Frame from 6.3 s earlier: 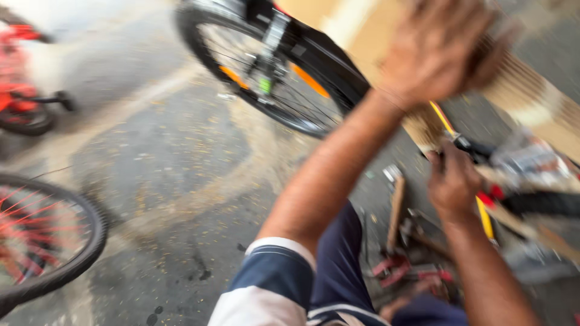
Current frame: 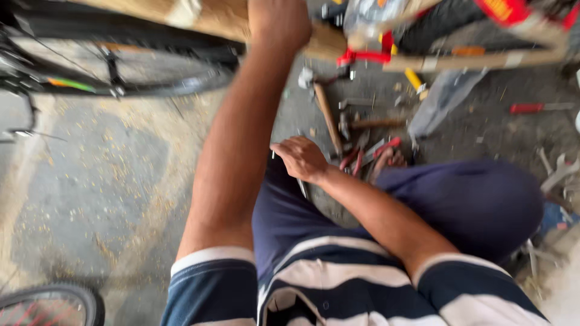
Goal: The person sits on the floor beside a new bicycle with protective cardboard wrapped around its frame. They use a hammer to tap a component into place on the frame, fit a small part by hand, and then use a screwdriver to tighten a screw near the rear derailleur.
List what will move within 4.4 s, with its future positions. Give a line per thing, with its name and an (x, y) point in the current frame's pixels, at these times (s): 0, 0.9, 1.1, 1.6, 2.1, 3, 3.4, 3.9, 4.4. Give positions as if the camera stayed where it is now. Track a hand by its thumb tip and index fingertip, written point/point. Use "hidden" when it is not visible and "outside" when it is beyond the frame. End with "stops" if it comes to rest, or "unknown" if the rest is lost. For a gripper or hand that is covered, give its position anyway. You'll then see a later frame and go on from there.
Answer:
thin bent metal wire tool: hidden (303, 135) (306, 138) (294, 142) (335, 109) (332, 94) (335, 94) stops
corrugated cardboard tube wrap: hidden hidden (215, 22) (220, 17) (220, 13) (228, 23) (229, 26) (229, 27) (236, 26)
right hand: (286, 155)/(274, 145) (305, 136)/(308, 140) (303, 138)/(306, 135) (310, 141)/(307, 141) (357, 110)/(355, 108) (351, 95)/(343, 88) stops

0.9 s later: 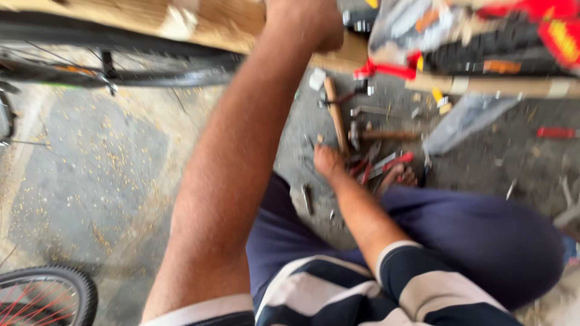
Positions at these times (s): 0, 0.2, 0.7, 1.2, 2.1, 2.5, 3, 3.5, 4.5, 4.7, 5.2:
thin bent metal wire tool: (310, 142) (312, 145) (300, 150) (347, 126) (346, 111) (349, 112) (351, 114) (352, 112) (344, 115) stops
corrugated cardboard tube wrap: hidden (220, 21) (227, 15) (226, 11) (234, 27) (235, 30) (236, 30) (243, 31) (239, 28) (242, 29) (223, 14)
right hand: (312, 143)/(315, 147) (310, 146)/(313, 142) (316, 151)/(313, 149) (371, 130)/(369, 126) (366, 115)/(358, 105) (366, 117)/(359, 105) (371, 118)/(363, 107) (371, 118)/(363, 105) (367, 119)/(359, 109) (371, 119)/(362, 109) (363, 123)/(357, 114)

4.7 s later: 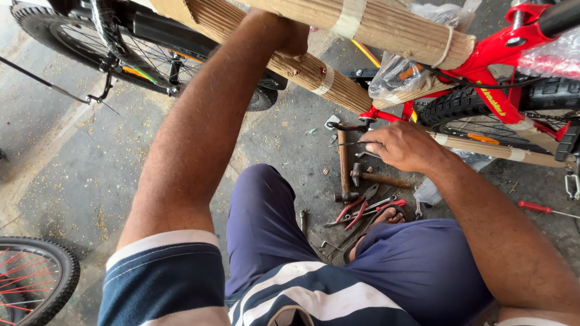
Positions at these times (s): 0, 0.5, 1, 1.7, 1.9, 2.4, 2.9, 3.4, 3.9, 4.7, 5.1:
thin bent metal wire tool: (352, 143) (348, 144) (348, 148) (349, 147) (349, 144) (351, 145) (345, 142) (308, 107) (300, 105) (313, 123) hidden
corrugated cardboard tube wrap: (285, 63) (274, 53) (275, 55) (279, 51) (269, 47) (286, 65) (247, 33) (237, 24) (232, 27) (247, 36) (276, 54)
left hand: (307, 64)/(296, 39) (337, 88)/(337, 67) (339, 87)/(338, 64) (341, 81)/(335, 63) (325, 73)/(319, 49) (298, 69)/(294, 33) (311, 46)/(308, 51) (305, 45)/(299, 48) (306, 46)/(307, 37) (320, 55)/(314, 50) (319, 97)/(301, 88)
right hand: (370, 148)/(364, 141) (363, 150)/(360, 143) (363, 153)/(358, 147) (366, 153)/(363, 147) (363, 150)/(359, 143) (365, 150)/(360, 143) (358, 147)/(354, 140) (317, 106)/(313, 93) (302, 96)/(303, 64) (315, 102)/(321, 89) (355, 106)/(360, 101)

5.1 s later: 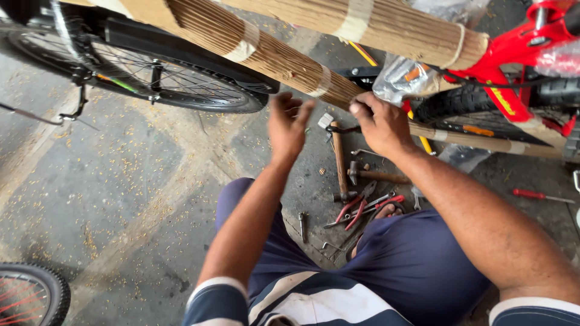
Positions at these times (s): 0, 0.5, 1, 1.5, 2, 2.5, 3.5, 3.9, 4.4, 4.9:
left hand: (315, 100)/(295, 90) (340, 81)/(312, 75) (344, 85)/(302, 75) (341, 85)/(298, 72) (342, 88)/(308, 75) (336, 89)/(322, 76) (328, 79)/(324, 71) (327, 83)/(316, 71) (326, 103)/(315, 100) (341, 100)/(345, 96)
right hand: (353, 107)/(357, 101) (376, 103)/(378, 107) (379, 104)/(380, 109) (375, 106)/(378, 104) (371, 104)/(362, 93) (360, 107)/(355, 96) (350, 101)/(354, 103) (352, 91)/(354, 88) (351, 109)/(354, 106) (358, 103)/(361, 100)

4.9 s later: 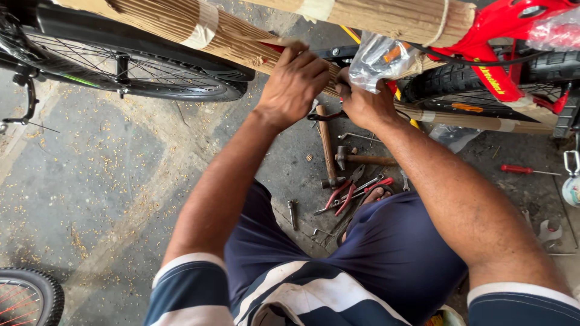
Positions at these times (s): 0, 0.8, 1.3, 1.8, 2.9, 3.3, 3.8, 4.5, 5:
corrugated cardboard tube wrap: (240, 41) (239, 40) (281, 59) (315, 75) stops
left hand: (319, 86)/(324, 81) (317, 85)/(320, 65) unknown
right hand: (339, 87)/(342, 83) (348, 87)/(351, 82) (370, 136)/(372, 132) (350, 150)/(349, 146) (339, 137)/(349, 131) (475, 210)/(505, 219) (411, 276)/(413, 279) (403, 246)/(410, 244) (433, 234)/(445, 230)

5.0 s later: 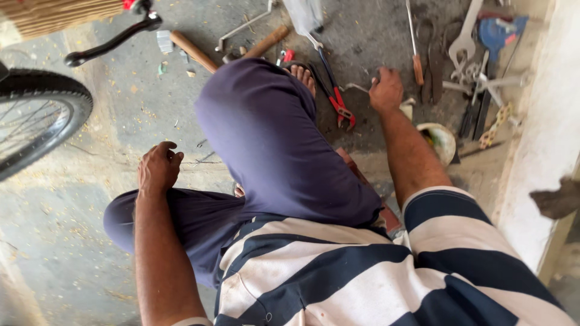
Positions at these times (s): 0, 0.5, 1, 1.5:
left hand: (183, 151)/(177, 143) (134, 98)/(128, 95) outside outside
right hand: (370, 70)/(378, 57) (332, 34)/(332, 30) (51, 49)/(42, 46) outside

